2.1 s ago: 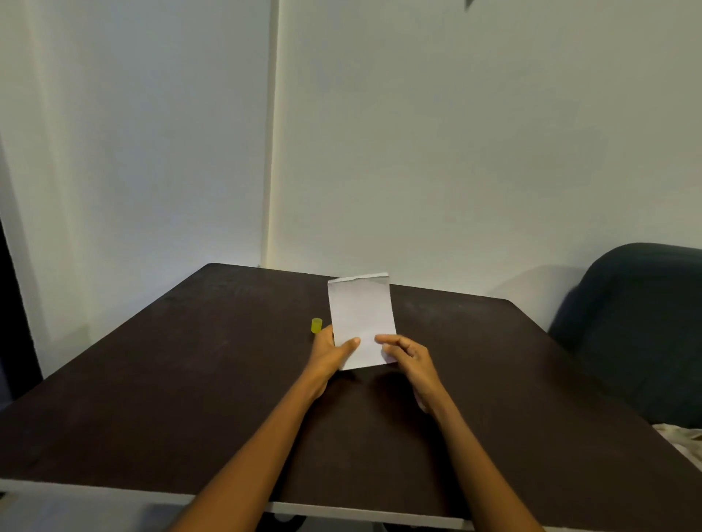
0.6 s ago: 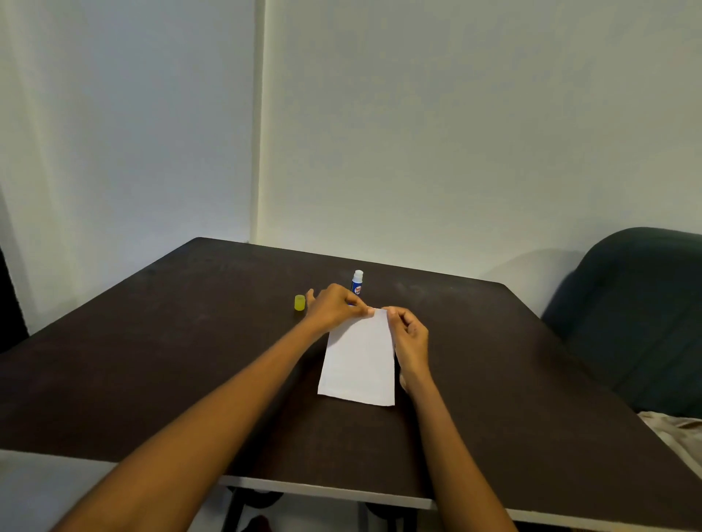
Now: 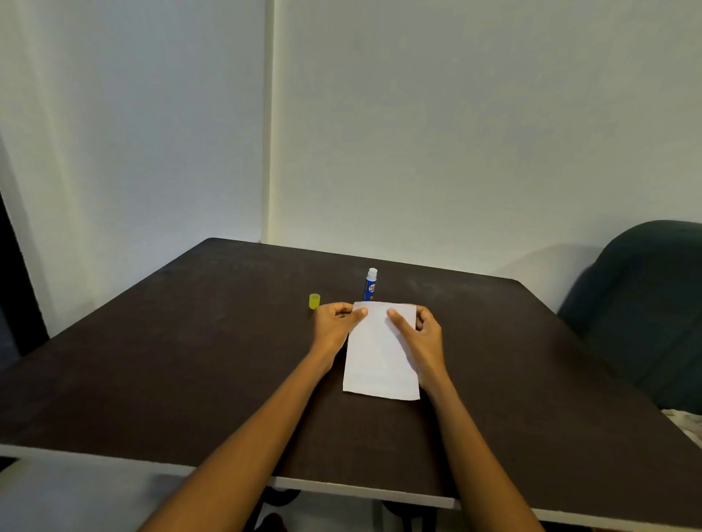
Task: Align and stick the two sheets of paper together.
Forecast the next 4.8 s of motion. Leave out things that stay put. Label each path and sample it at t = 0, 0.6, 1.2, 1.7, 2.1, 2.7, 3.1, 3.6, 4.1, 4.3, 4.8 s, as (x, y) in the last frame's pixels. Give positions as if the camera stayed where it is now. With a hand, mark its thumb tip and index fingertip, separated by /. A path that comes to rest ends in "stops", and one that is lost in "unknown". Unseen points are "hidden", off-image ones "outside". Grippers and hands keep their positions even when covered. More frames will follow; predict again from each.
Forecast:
white paper sheets: (382, 350) (376, 338) (369, 324) (376, 304) (370, 300) (374, 316) (374, 330) (382, 340) (374, 307) (383, 303) (391, 309)
left hand: (363, 312)/(358, 311) (359, 303)/(356, 305) (354, 307)/(349, 307) (364, 314)/(360, 311) (358, 308)/(356, 312) (361, 309)/(358, 312) (355, 305)/(353, 308) (365, 315)/(361, 318) (363, 306)/(341, 291) (368, 321)/(350, 297) (374, 325)/(370, 316)
right hand: (391, 309)/(398, 311) (401, 310)/(394, 325) (386, 310)/(387, 318) (382, 317)/(391, 311) (375, 324)/(382, 314) (379, 321)/(387, 312) (377, 320)/(386, 312) (400, 310)/(398, 321) (387, 321)/(389, 322) (404, 315)/(396, 321) (419, 315)/(411, 321)

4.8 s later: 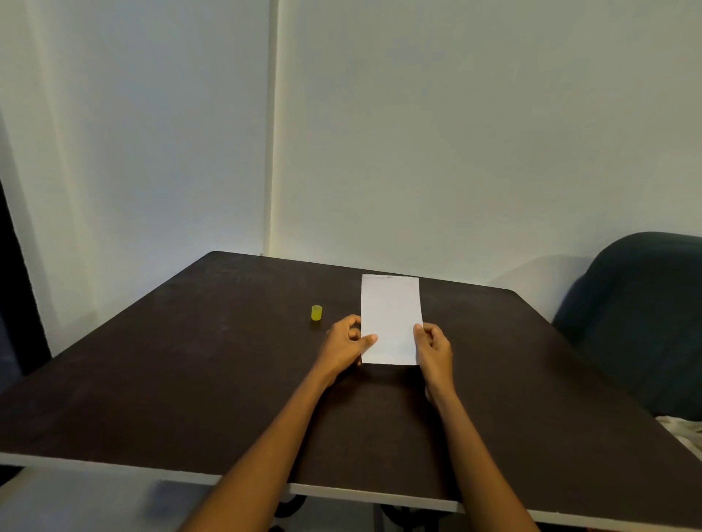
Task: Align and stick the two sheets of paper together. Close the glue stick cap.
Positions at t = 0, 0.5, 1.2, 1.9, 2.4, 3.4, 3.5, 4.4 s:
white paper sheets: (392, 319) (426, 332) (430, 343) (425, 344) (432, 342) stops
blue glue stick: (371, 292) (371, 292) (371, 292) (371, 292) (366, 287) (342, 296) (341, 294) (338, 292)
left hand: (375, 335)/(371, 326) (411, 352)/(390, 312) (416, 353)/(410, 332) (416, 351)/(408, 330) (368, 319)/(368, 310) (352, 293)/(362, 296) (351, 293)/(361, 294) (351, 293)/(356, 292)
right hand: (418, 325)/(411, 331) (452, 334)/(460, 328) (433, 342)/(437, 332) (423, 329)/(423, 320) (362, 303)/(371, 298) (353, 321)/(347, 331) (348, 320)/(345, 326) (342, 323)/(344, 332)

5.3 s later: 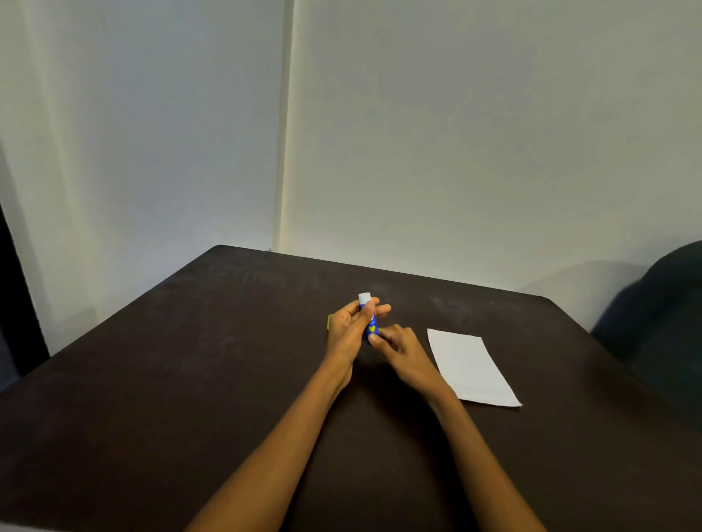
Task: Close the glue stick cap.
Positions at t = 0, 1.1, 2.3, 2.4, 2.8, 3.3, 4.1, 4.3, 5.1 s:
blue glue stick: (369, 317) (380, 321) (333, 307) (336, 307) (375, 321) (376, 330) (373, 333) (368, 330) (374, 326)
yellow glue stick cap: (328, 322) (328, 322) hidden hidden (408, 301) (383, 310) (382, 310) (374, 304) (378, 310)
left hand: (372, 302)/(379, 300) (387, 313)/(386, 304) (344, 298)/(332, 290) (348, 300)/(336, 292) (381, 318)/(383, 312) (381, 319)/(384, 314) (378, 314)/(388, 321) (375, 316)/(378, 312) (357, 300)/(377, 305)
right hand: (366, 337)/(364, 342) (377, 339)/(379, 327) (339, 321)/(341, 312) (345, 316)/(346, 317) (407, 299)/(410, 292) (392, 307)/(385, 300) (360, 355)/(375, 300) (355, 352)/(382, 291) (364, 341)/(373, 313)

